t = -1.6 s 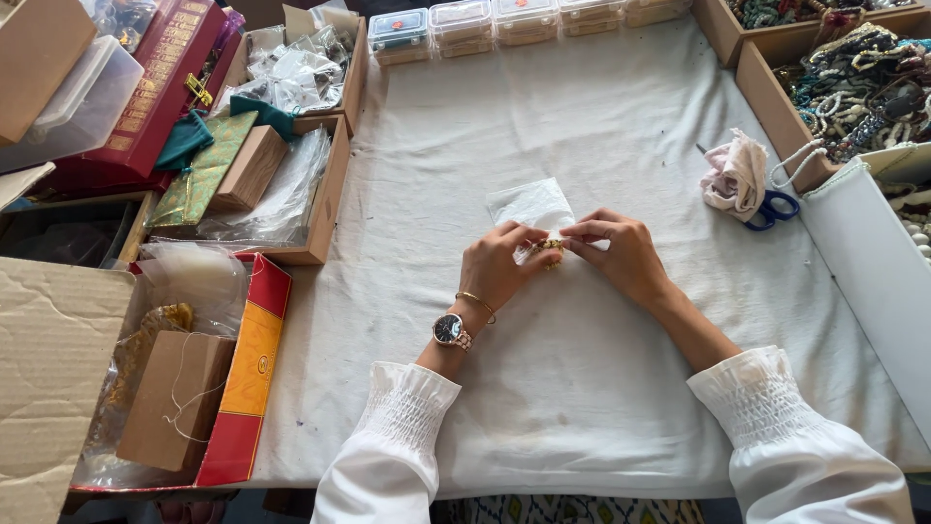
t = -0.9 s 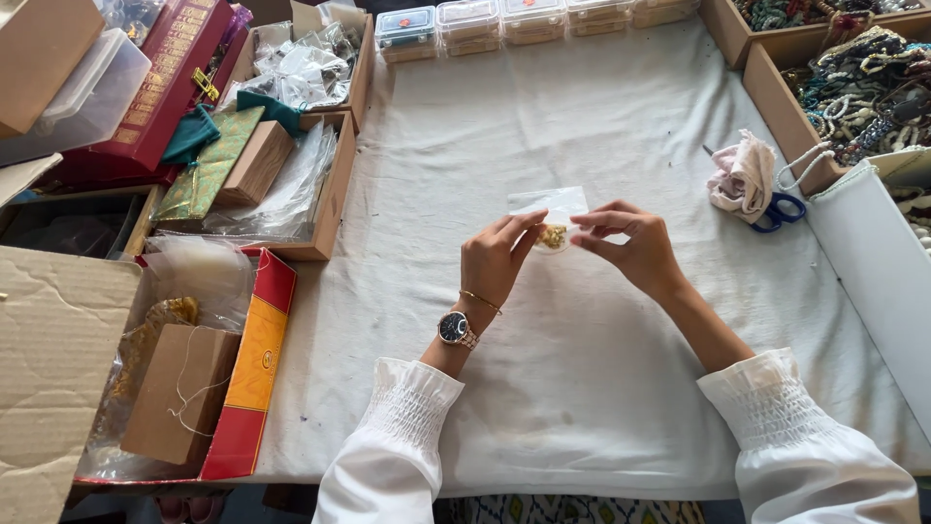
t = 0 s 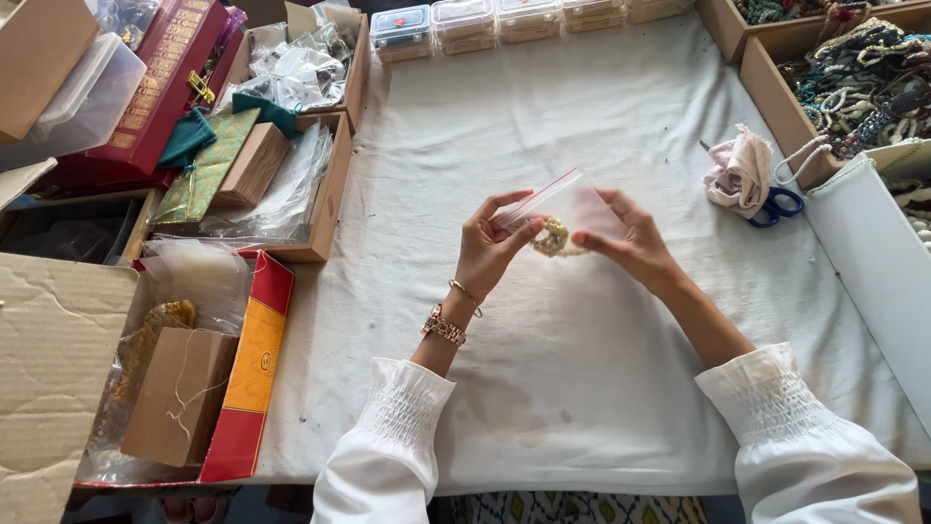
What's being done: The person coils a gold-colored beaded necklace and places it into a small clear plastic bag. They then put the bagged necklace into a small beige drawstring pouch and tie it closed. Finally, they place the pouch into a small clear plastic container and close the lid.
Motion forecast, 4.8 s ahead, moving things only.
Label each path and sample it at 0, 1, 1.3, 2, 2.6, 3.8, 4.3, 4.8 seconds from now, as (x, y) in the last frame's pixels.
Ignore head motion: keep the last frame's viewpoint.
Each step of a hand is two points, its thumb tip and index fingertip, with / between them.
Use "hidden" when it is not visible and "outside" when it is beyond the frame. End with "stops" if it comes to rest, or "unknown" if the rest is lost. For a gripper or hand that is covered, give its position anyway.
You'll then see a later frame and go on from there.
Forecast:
small clear zip bag with gold beaded necklace: (559, 217) (581, 205) (572, 200) (554, 217) (551, 213) (562, 214) (570, 208) (582, 244)
left hand: (538, 223)/(529, 193) (555, 237)/(546, 203) (543, 226)/(533, 202) (535, 227)/(518, 211) (541, 255)/(511, 211) (525, 223)/(533, 219) (547, 233)/(545, 227) (546, 242)/(546, 223)
right hand: (576, 236)/(579, 198) (585, 229)/(573, 220) (576, 248)/(569, 221) (592, 225)/(595, 199) (593, 223)/(594, 214) (596, 226)/(589, 211) (604, 214)/(597, 207) (615, 219)/(609, 214)

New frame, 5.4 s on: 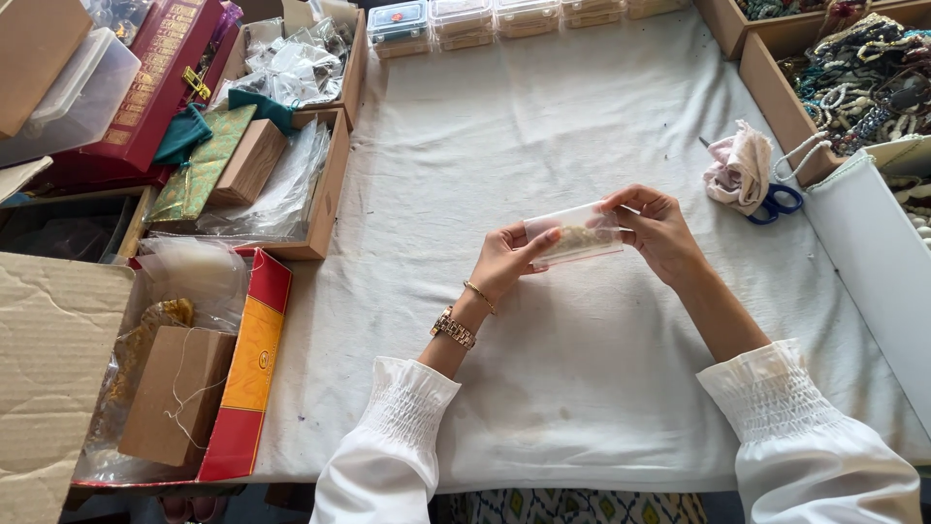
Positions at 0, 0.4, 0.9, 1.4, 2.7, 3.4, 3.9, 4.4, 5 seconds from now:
small clear zip bag with gold beaded necklace: (573, 234) (558, 221) (532, 195) (517, 225) (561, 240) (566, 233) (496, 200) (492, 197) (474, 200)
crumpled pale pink cloth: (739, 169) (739, 169) (739, 169) (739, 169) (739, 169) (739, 169) (739, 169) (739, 169) (742, 147)
left hand: (550, 229)/(552, 232) (542, 227)/(543, 221) (521, 219)/(513, 202) (512, 249)/(519, 217) (554, 253)/(547, 193) (535, 228)/(535, 218) (471, 203)/(471, 201) (491, 209)/(473, 176) (566, 268)/(549, 190)
right hand: (611, 208)/(604, 205) (593, 227)/(590, 193) (595, 215)/(599, 190) (602, 209)/(599, 194) (580, 229)/(572, 219) (596, 210)/(591, 209) (606, 201)/(599, 194) (599, 208)/(593, 200) (657, 170)/(667, 155)

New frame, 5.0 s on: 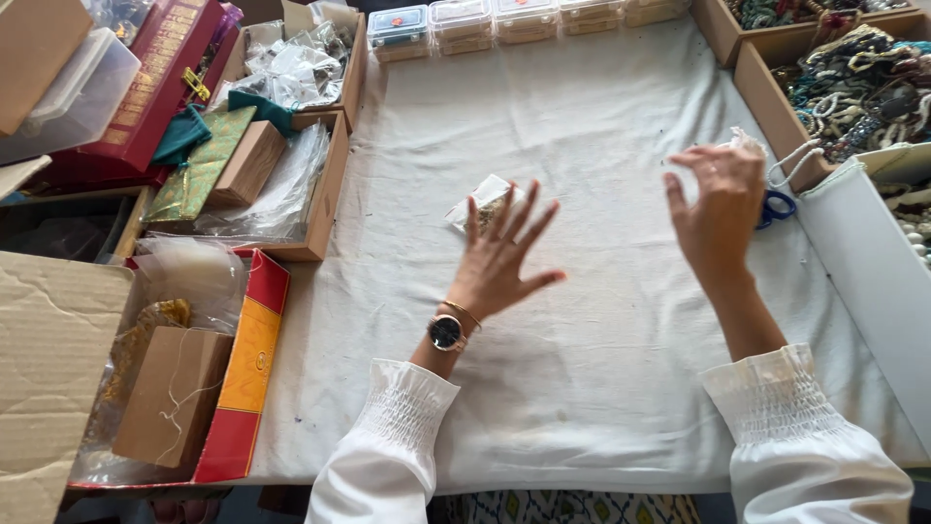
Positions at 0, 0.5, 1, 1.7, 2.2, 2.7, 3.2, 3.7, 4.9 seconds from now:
beige drawstring pouch: hidden hidden hidden hidden hidden hidden outside (507, 262) (543, 247)
crumpled pale pink cloth: (739, 157) (649, 203) (593, 229) (573, 213) (590, 216) (582, 224) (604, 191) (720, 184) (720, 184)
left hand: (567, 273)/(550, 197) (602, 299)/(591, 234) (584, 300)/(550, 227) (633, 482)/(646, 457) (141, 237)/(141, 216) outside outside (525, 207)/(527, 201) (536, 235)/(524, 216)
right hand: (656, 179)/(666, 164) (660, 198)/(648, 170) (593, 248)/(582, 228) (587, 227)/(566, 210) (604, 227)/(587, 218) (599, 239)/(581, 224) (616, 204)/(605, 199) (614, 202)/(586, 205) (591, 222)/(578, 209)

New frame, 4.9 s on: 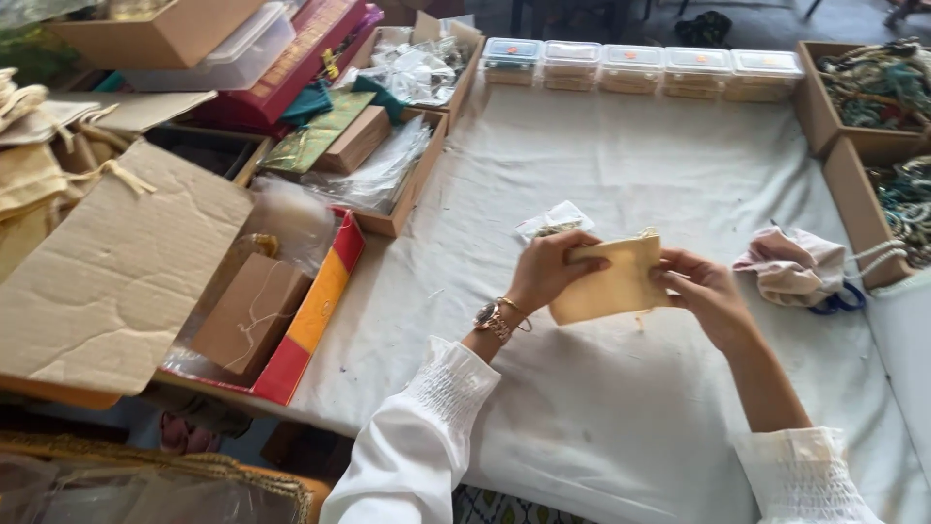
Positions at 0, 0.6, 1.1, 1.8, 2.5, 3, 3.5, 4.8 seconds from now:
small clear zip bag with gold beaded necklace: (554, 224) (567, 224) (566, 230) (615, 265) (665, 247) (676, 239) (674, 249) (662, 272)
beige drawstring pouch: (611, 281) (619, 282) (607, 283) (600, 302) (611, 281) (578, 264) (566, 275) (551, 276)
left hand: (609, 267)/(600, 247) (576, 247)/(549, 205) (572, 236)/(541, 195) (611, 260)/(602, 218) (638, 293)/(603, 222) (599, 306)/(597, 239) (624, 310)/(618, 248) (610, 289)/(591, 248)
right hand: (663, 270)/(652, 255) (663, 280)/(670, 256) (649, 279)/(656, 255) (640, 275)/(637, 255) (694, 260)/(691, 240) (711, 246)/(708, 237) (708, 249)/(701, 241) (694, 264)/(688, 257)

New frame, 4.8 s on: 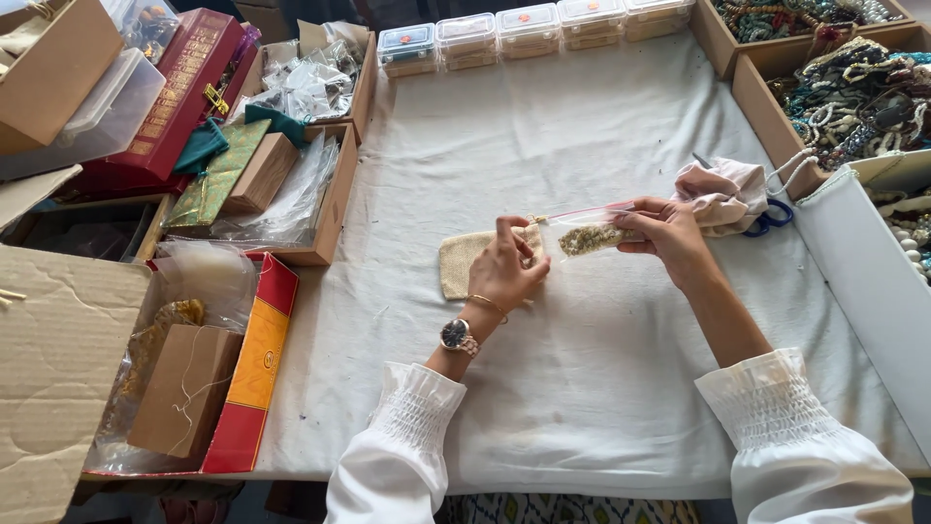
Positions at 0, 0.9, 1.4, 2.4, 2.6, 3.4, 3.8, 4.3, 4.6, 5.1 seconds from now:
small clear zip bag with gold beaded necklace: (592, 231) (588, 236) (575, 245) (570, 253) (571, 258) hidden hidden hidden hidden hidden
beige drawstring pouch: (487, 262) (500, 248) (499, 250) (513, 244) (536, 247) (547, 241) (558, 226) (542, 228) (552, 238) (570, 226)
left hand: (547, 260)/(519, 224) (552, 253)/(546, 241) (554, 247)/(539, 237) (552, 239)/(531, 231) (550, 233)/(526, 225) (565, 260)/(535, 229) (553, 241)/(540, 230) (524, 215)/(518, 201) (534, 223)/(529, 212) (556, 245)/(556, 240)
right hand: (620, 215)/(614, 209) (610, 226)/(603, 224) (585, 235)/(577, 234) (586, 248)/(570, 206) (574, 255)/(560, 220) (585, 228)/(582, 217) (601, 208)/(598, 205) (576, 235)/(575, 210) (570, 247)/(562, 230) (595, 215)/(583, 209)

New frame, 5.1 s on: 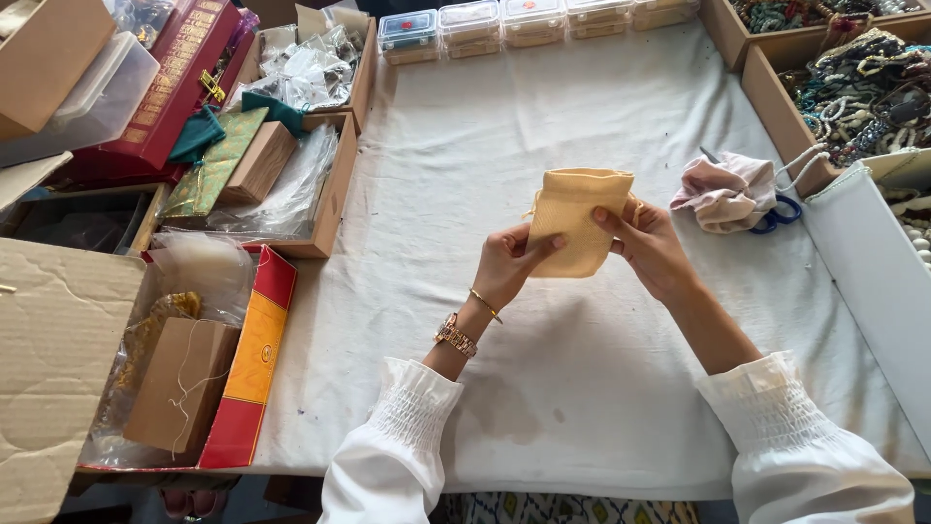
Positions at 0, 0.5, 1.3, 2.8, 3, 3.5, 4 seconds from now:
beige drawstring pouch: (576, 223) (499, 172) (508, 214) (559, 226) (562, 225) (560, 219) (565, 243)
left hand: (562, 242)/(561, 236) (477, 192)/(475, 187) (541, 256)/(538, 217) (533, 223)/(536, 213) stops
right hand: (603, 211)/(590, 204) (607, 201)/(599, 192) (597, 212)/(596, 198) (593, 221)/(584, 216) (590, 220)/(589, 218) (586, 226)/(582, 221) (595, 229)/(589, 213)

